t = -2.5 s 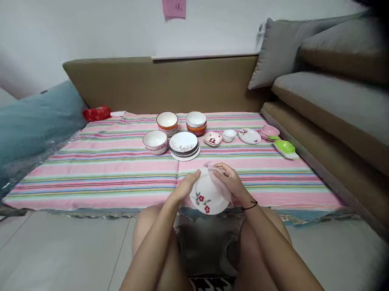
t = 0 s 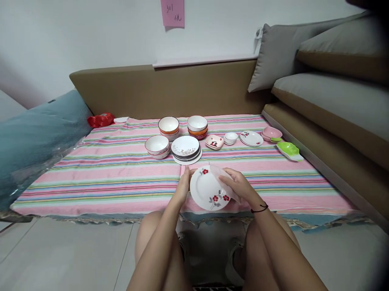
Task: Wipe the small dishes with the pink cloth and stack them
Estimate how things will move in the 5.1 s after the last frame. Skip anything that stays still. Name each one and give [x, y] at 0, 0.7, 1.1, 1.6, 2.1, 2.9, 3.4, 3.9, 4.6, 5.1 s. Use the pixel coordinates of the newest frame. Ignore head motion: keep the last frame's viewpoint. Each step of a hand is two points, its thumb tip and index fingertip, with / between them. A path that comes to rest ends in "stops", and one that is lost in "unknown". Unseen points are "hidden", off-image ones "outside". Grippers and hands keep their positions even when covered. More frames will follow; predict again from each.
small white plate with red flowers: [210, 188] [202, 176] [210, 191] [207, 178] [209, 209] [206, 168] [207, 165] [212, 187] [209, 187] [209, 175]
pink cloth: [223, 179] [217, 187] [223, 182] [222, 184] [216, 187] [219, 185] [218, 186] [225, 176] [220, 182] [223, 185]
left hand: [188, 166]/[204, 173] [187, 166]/[195, 172] [198, 171]/[203, 182] [196, 169]/[199, 175] [206, 182]/[206, 193] [198, 172]/[199, 169] [200, 173]/[199, 167] [199, 172]/[204, 177] [197, 171]/[201, 177] [197, 171]/[200, 172]
right hand: [219, 176]/[215, 174] [215, 172]/[219, 178] [219, 172]/[225, 180] [221, 170]/[220, 173] [211, 183]/[216, 190] [221, 169]/[218, 166] [217, 171]/[219, 165] [218, 173]/[221, 175] [218, 173]/[216, 175] [224, 168]/[222, 171]

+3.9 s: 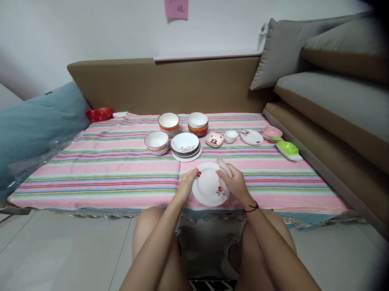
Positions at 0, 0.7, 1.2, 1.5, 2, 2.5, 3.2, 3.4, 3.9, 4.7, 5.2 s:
small white plate with red flowers: [210, 184] [208, 184] [208, 172] [208, 165] [210, 181] [205, 168] [206, 165] [209, 170] [202, 166] [200, 166] [209, 174]
pink cloth: [224, 174] [219, 180] [222, 182] [220, 183] [223, 176] [218, 181] [219, 181] [223, 179] [214, 164] [205, 165] [212, 167]
left hand: [198, 168]/[202, 174] [196, 168]/[200, 174] [196, 168]/[199, 169] [202, 172]/[202, 165] [199, 171]/[202, 177] [201, 175]/[198, 166] [204, 175]/[201, 163] [206, 180]/[204, 167] [201, 174]/[197, 163] [199, 178]/[196, 167] [207, 182]/[206, 173]
right hand: [218, 171]/[220, 172] [218, 171]/[215, 172] [223, 165]/[221, 169] [224, 165]/[221, 167] [221, 167]/[219, 171] [219, 166]/[216, 165] [218, 165]/[219, 168] [224, 162]/[225, 170] [217, 173]/[209, 171] [206, 182]/[199, 179] [210, 174]/[207, 172]

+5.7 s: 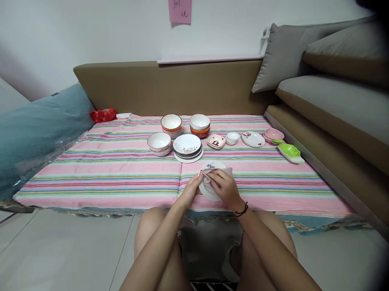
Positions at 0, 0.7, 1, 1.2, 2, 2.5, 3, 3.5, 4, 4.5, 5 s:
small white plate with red flowers: [214, 181] [215, 183] [216, 183] [217, 182] [213, 178] [201, 168] [198, 169] [203, 167] [211, 174] [199, 166] [206, 170]
pink cloth: [218, 176] [220, 176] [218, 180] [216, 178] [216, 174] [208, 165] [212, 167] [208, 172] [216, 170] [216, 169] [211, 174]
left hand: [204, 174]/[209, 174] [203, 172]/[209, 180] [207, 174]/[212, 179] [208, 174]/[213, 178] [201, 169]/[208, 175] [187, 164]/[193, 160] [184, 163]/[192, 160] [189, 165]/[197, 163] [201, 171]/[205, 168] [188, 166]/[192, 160] [193, 168]/[199, 167]
right hand: [211, 178]/[205, 178] [210, 180]/[206, 181] [216, 175]/[212, 175] [221, 170]/[218, 171] [210, 182]/[205, 184] [209, 183]/[201, 179] [212, 180]/[207, 178] [200, 192]/[196, 187] [203, 181]/[201, 170] [209, 180]/[207, 182] [198, 190]/[196, 183]

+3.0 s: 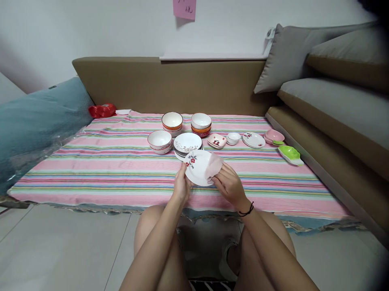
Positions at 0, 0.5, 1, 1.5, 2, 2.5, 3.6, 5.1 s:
small white plate with red flowers: [200, 168] [205, 166] [212, 174] [201, 165] [207, 169] [212, 171] [202, 166] [207, 172]
left hand: [186, 162]/[193, 159] [191, 164]/[198, 162] [202, 170]/[206, 167] [190, 164]/[193, 159] [194, 167]/[200, 166] [203, 169]/[207, 165] [190, 164]/[195, 161] [193, 166]/[200, 164]
right hand: [214, 179]/[208, 178] [201, 191]/[198, 186] [204, 180]/[202, 169] [210, 179]/[208, 181] [199, 190]/[197, 182] [210, 178]/[208, 173] [214, 181]/[210, 178] [219, 176]/[215, 181]

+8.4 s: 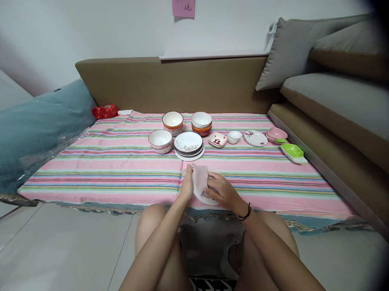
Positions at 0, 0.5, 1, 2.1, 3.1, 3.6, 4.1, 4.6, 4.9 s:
small white plate with red flowers: [205, 180] [204, 178] [196, 173] [199, 175] [208, 181] [204, 178] [211, 182] [211, 182] [205, 175]
pink cloth: [202, 179] [211, 173] [205, 176] [209, 173] [205, 177] [215, 183] [222, 182] [221, 176] [219, 181]
right hand: [204, 190]/[202, 191] [210, 180]/[215, 185] [207, 195]/[202, 191] [203, 188]/[200, 177] [205, 185]/[200, 172] [215, 171]/[211, 170] [223, 166]/[228, 178] [222, 167]/[221, 163] [221, 167]/[218, 167]

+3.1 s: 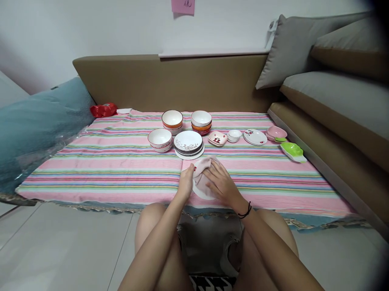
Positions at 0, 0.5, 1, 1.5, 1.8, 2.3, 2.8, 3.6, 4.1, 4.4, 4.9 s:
small white plate with red flowers: [208, 179] [204, 177] [211, 181] [211, 181] [205, 174] [211, 177] [208, 175] [215, 173] [214, 176] [213, 178] [208, 173]
pink cloth: [205, 175] [215, 181] [222, 181] [221, 175] [220, 180] [224, 168] [220, 174] [230, 172] [211, 168] [215, 174] [209, 173]
left hand: [195, 164]/[198, 172] [191, 162]/[194, 172] [198, 165]/[196, 176] [197, 165]/[192, 178] [188, 163]/[188, 176] [198, 168]/[201, 169] [210, 182]/[215, 189] [209, 170]/[210, 169] [206, 169]/[209, 170] [206, 169]/[208, 174] [196, 163]/[201, 165]
right hand: [205, 183]/[200, 170] [215, 170]/[211, 169] [223, 165]/[228, 177] [222, 166]/[221, 162] [221, 166]/[218, 166] [229, 161]/[219, 160] [225, 162]/[220, 166] [231, 161]/[228, 162] [214, 172]/[205, 165] [212, 171]/[207, 160] [211, 177]/[200, 175]

